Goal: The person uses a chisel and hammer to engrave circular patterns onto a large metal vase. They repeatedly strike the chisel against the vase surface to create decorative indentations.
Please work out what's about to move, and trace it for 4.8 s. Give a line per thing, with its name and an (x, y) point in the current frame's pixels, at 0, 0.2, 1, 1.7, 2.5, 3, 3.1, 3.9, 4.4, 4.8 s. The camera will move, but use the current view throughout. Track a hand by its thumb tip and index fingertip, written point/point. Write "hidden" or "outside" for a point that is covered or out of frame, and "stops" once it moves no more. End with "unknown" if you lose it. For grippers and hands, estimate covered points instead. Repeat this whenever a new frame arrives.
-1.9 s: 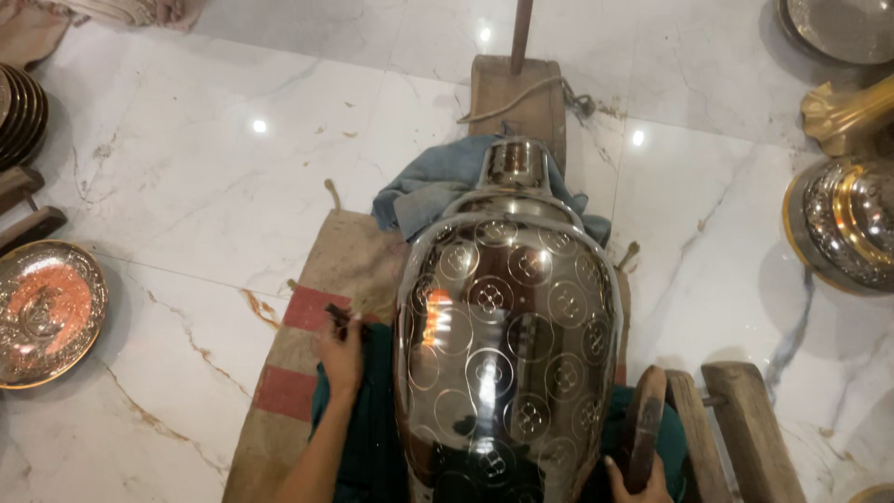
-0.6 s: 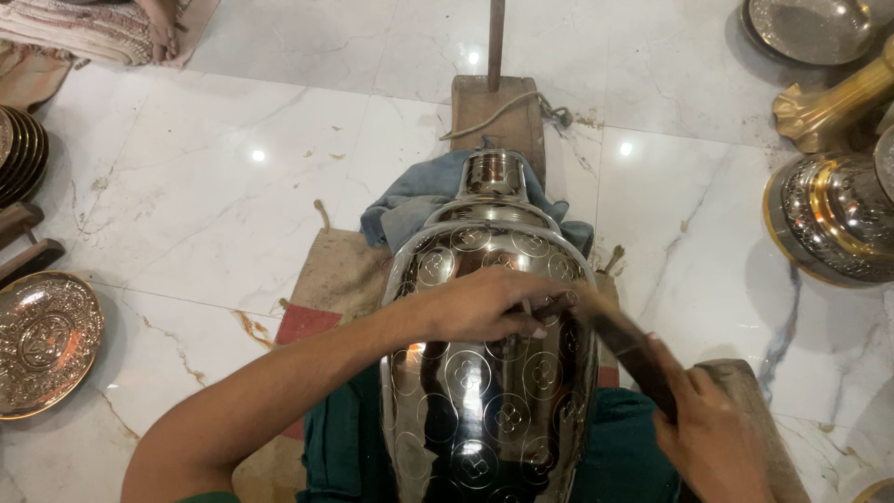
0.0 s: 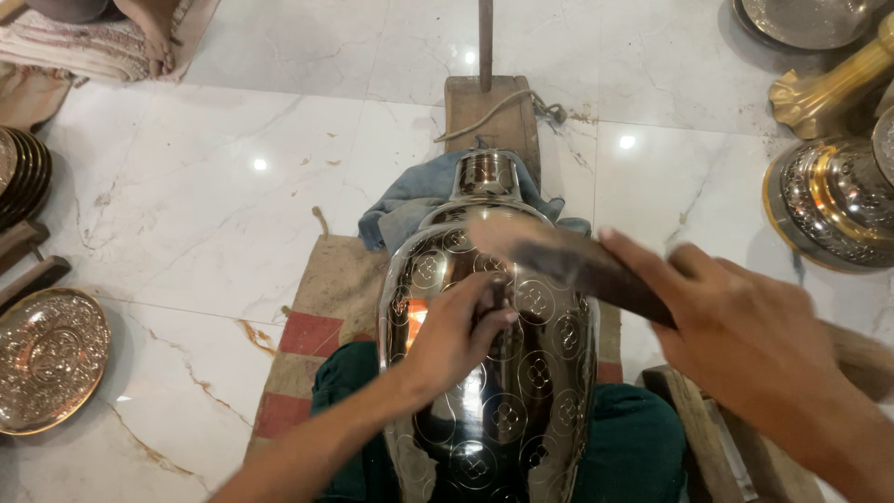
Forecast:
small metal chisel: (497, 291) (470, 312) (552, 313) (570, 321) (511, 284) (473, 305) (468, 303) (472, 310) (503, 282) (559, 301)
long wooden mallet stick: (664, 295) (600, 285) (673, 375) (744, 383) (657, 270) (612, 273) (626, 269) (643, 261) (635, 272) (663, 346)
left hand: (512, 315)/(502, 284) (501, 318)/(480, 313) (544, 329)/(560, 314) (549, 339)/(588, 318) (518, 304)/(521, 273) (495, 307)/(480, 300) (494, 306)/(479, 298) (497, 306)/(480, 296) (525, 299)/(514, 281) (550, 326)/(568, 297)
right hand: (665, 332)/(636, 255) (599, 315)/(541, 232) (667, 390)/(675, 323) (664, 385)/(719, 375) (660, 308)/(663, 232) (633, 298)/(552, 238) (626, 274)/(554, 230) (595, 259)/(499, 210) (665, 310)/(614, 236) (664, 370)/(667, 303)

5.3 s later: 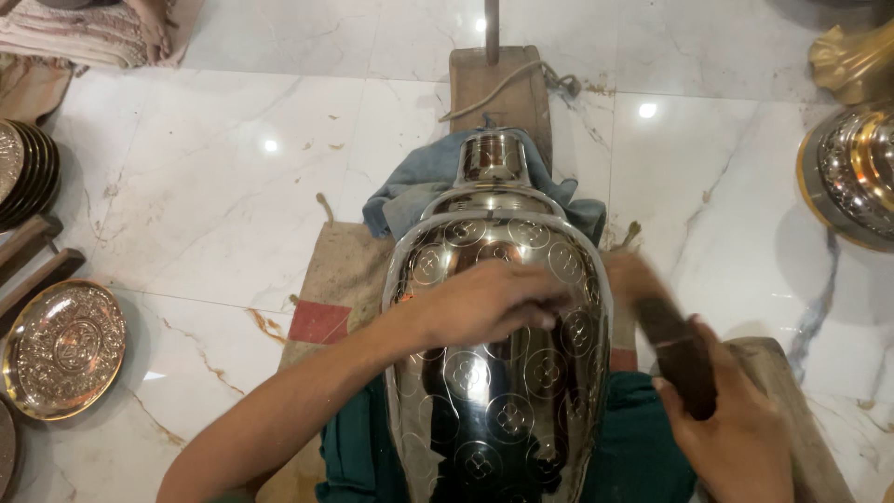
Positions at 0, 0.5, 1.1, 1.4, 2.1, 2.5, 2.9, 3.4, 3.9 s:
small metal chisel: (557, 305) (561, 309) (530, 301) (477, 315) (480, 306) (481, 315) (510, 293) (566, 318) (579, 358)
long wooden mallet stick: (675, 349) (777, 356) (698, 309) (658, 299) (689, 305) (655, 274) (667, 280) (694, 354) (723, 420)
left hand: (553, 325)/(566, 300) (546, 336)/(573, 299) (532, 328)/(541, 300) (501, 324)/(487, 304) (505, 315)/(487, 299) (507, 315)/(491, 311) (525, 317)/(520, 292) (554, 350)/(577, 315) (554, 373)/(584, 364)
right hand: (660, 386)/(704, 325) (712, 356)/(788, 321) (674, 339)/(706, 254) (647, 307)/(564, 252) (675, 309)/(595, 244) (639, 347)/(545, 235) (686, 327)/(632, 230) (681, 374)/(717, 335) (652, 419)/(713, 408)

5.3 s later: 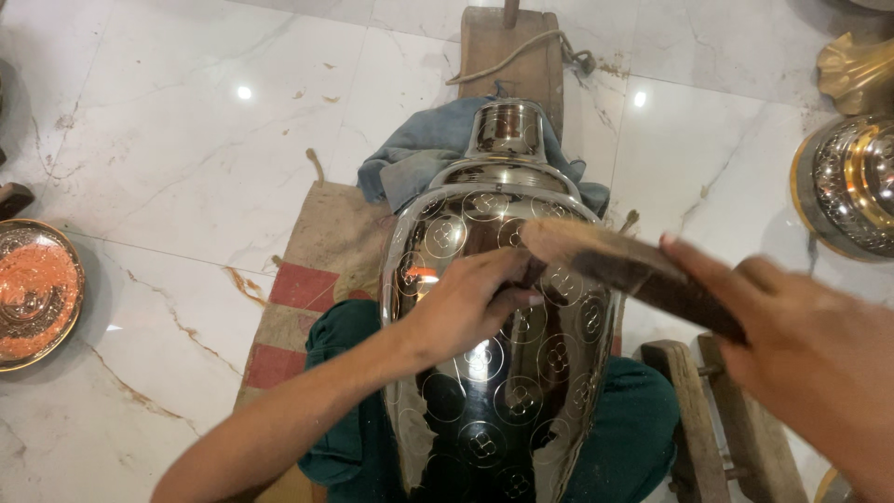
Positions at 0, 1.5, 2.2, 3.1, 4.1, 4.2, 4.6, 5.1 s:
small metal chisel: (529, 274) (492, 285) (539, 270) (604, 331) (295, 378) (295, 365) (345, 362) (293, 398)
long wooden mallet stick: (684, 293) (689, 257) (672, 250) (760, 403) (623, 423) (626, 421) (623, 439) (623, 443)
left hand: (535, 295)/(543, 259) (521, 290)/(503, 280) (557, 291)/(551, 262) (580, 349)/(605, 333) (303, 358)/(301, 347) (302, 347)/(300, 338) (350, 350)/(347, 336) (307, 385)/(305, 375)
right hand: (714, 345)/(686, 260) (679, 268)/(616, 187) (702, 307)/(683, 215) (668, 393)/(711, 391) (591, 450)/(644, 425) (599, 442)/(651, 421) (595, 474)/(620, 448) (588, 487)/(617, 457)

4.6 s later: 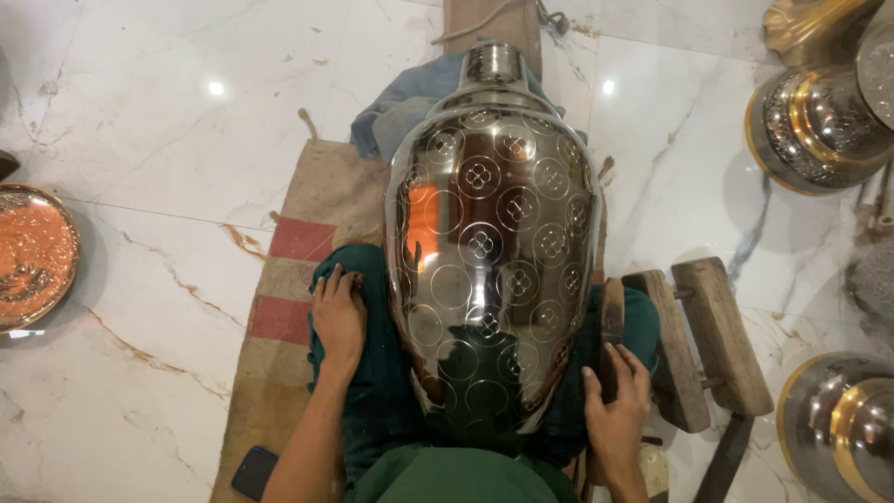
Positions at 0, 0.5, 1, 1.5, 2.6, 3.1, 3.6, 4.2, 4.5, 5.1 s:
small metal chisel: (355, 285) (307, 319) (472, 352) (525, 383) (454, 404) (516, 399) (545, 390) (531, 380) (500, 370) (457, 400)
long wooden mallet stick: (612, 335) (612, 340) (639, 392) (618, 438) (665, 474) (657, 450) (606, 410) (656, 415) (632, 400) (658, 453)
left hand: (359, 273)/(355, 262) (321, 305)/(317, 298) (491, 374)/(490, 340) (511, 406)/(544, 378) (472, 389)/(468, 372) (507, 413)/(537, 398) (521, 406)/(560, 383) (515, 401)/(549, 376) (500, 390)/(510, 367) (477, 384)/(470, 374)
right hand: (589, 368)/(610, 344) (583, 384)/(607, 352) (620, 413)/(667, 383) (609, 459)/(619, 395) (623, 452)/(532, 393) (657, 457)/(650, 407) (604, 451)/(635, 397) (627, 443)/(689, 399) (639, 443)/(653, 377) (599, 437)/(503, 391)

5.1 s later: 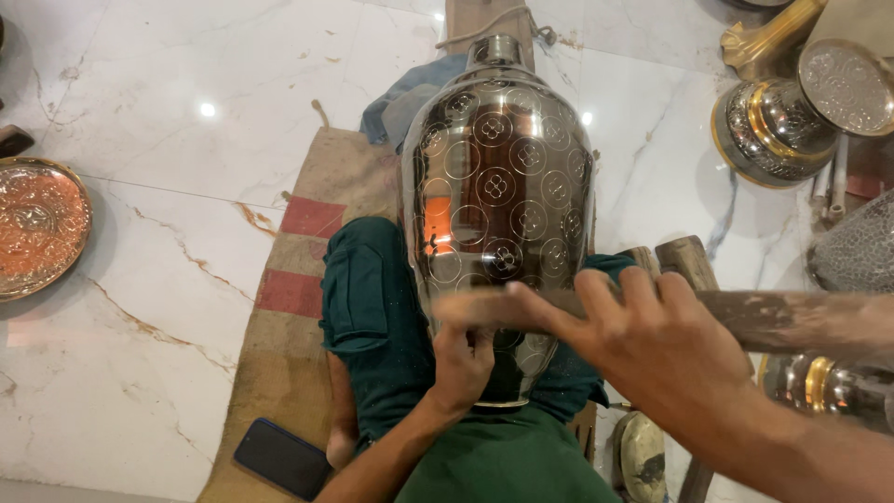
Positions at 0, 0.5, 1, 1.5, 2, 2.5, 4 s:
small metal chisel: (472, 337) (471, 313) (474, 326) (524, 299) (543, 317) (536, 313) (465, 347)
long wooden mallet stick: (664, 316) (674, 309) (683, 317) (643, 305) (664, 350) (611, 346) (639, 332)
left hand: (490, 322)/(484, 311) (490, 311)/(479, 308) (489, 314)/(484, 302) (523, 317)/(532, 293) (526, 328)/(559, 308) (525, 332)/(552, 301) (482, 332)/(480, 318)
right hand: (611, 318)/(527, 282) (625, 309)/(557, 248) (617, 310)/(539, 270) (638, 334)/(656, 265) (640, 369)/(685, 332) (617, 386)/(627, 324) (578, 327)/(494, 284)

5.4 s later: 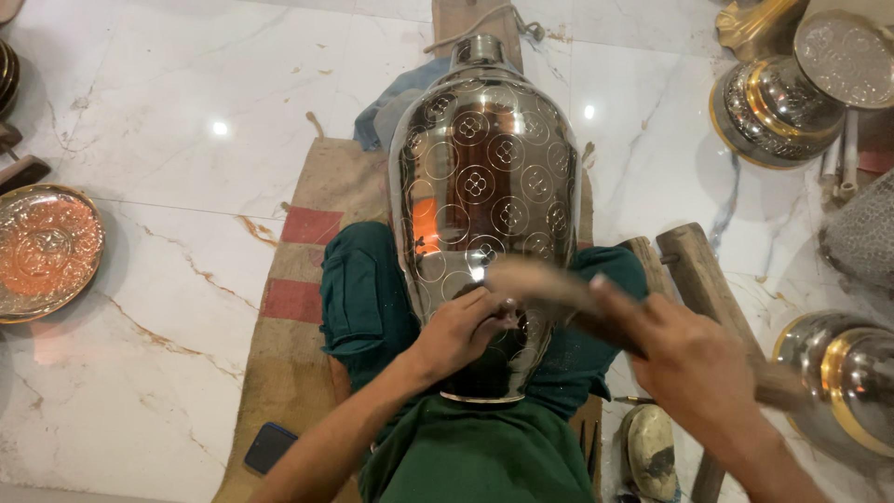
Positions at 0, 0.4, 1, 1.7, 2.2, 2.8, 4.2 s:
small metal chisel: (504, 309) (534, 325) (543, 342) (524, 317) (501, 301) (458, 319) (466, 321)
long wooden mallet stick: (643, 331) (628, 365) (611, 375) (617, 358) (630, 284) (548, 294) (593, 305)
left hand: (503, 324)/(509, 303) (518, 341)/(549, 321) (527, 348)/(558, 336) (509, 330)/(544, 310) (492, 315)/(513, 289) (477, 317)/(469, 304) (483, 313)/(479, 305)
right hand: (644, 353)/(601, 281) (626, 378)/(634, 336) (612, 383)/(637, 353) (613, 374)/(623, 331) (619, 324)/(651, 255) (572, 310)/(491, 246) (595, 310)/(516, 252)

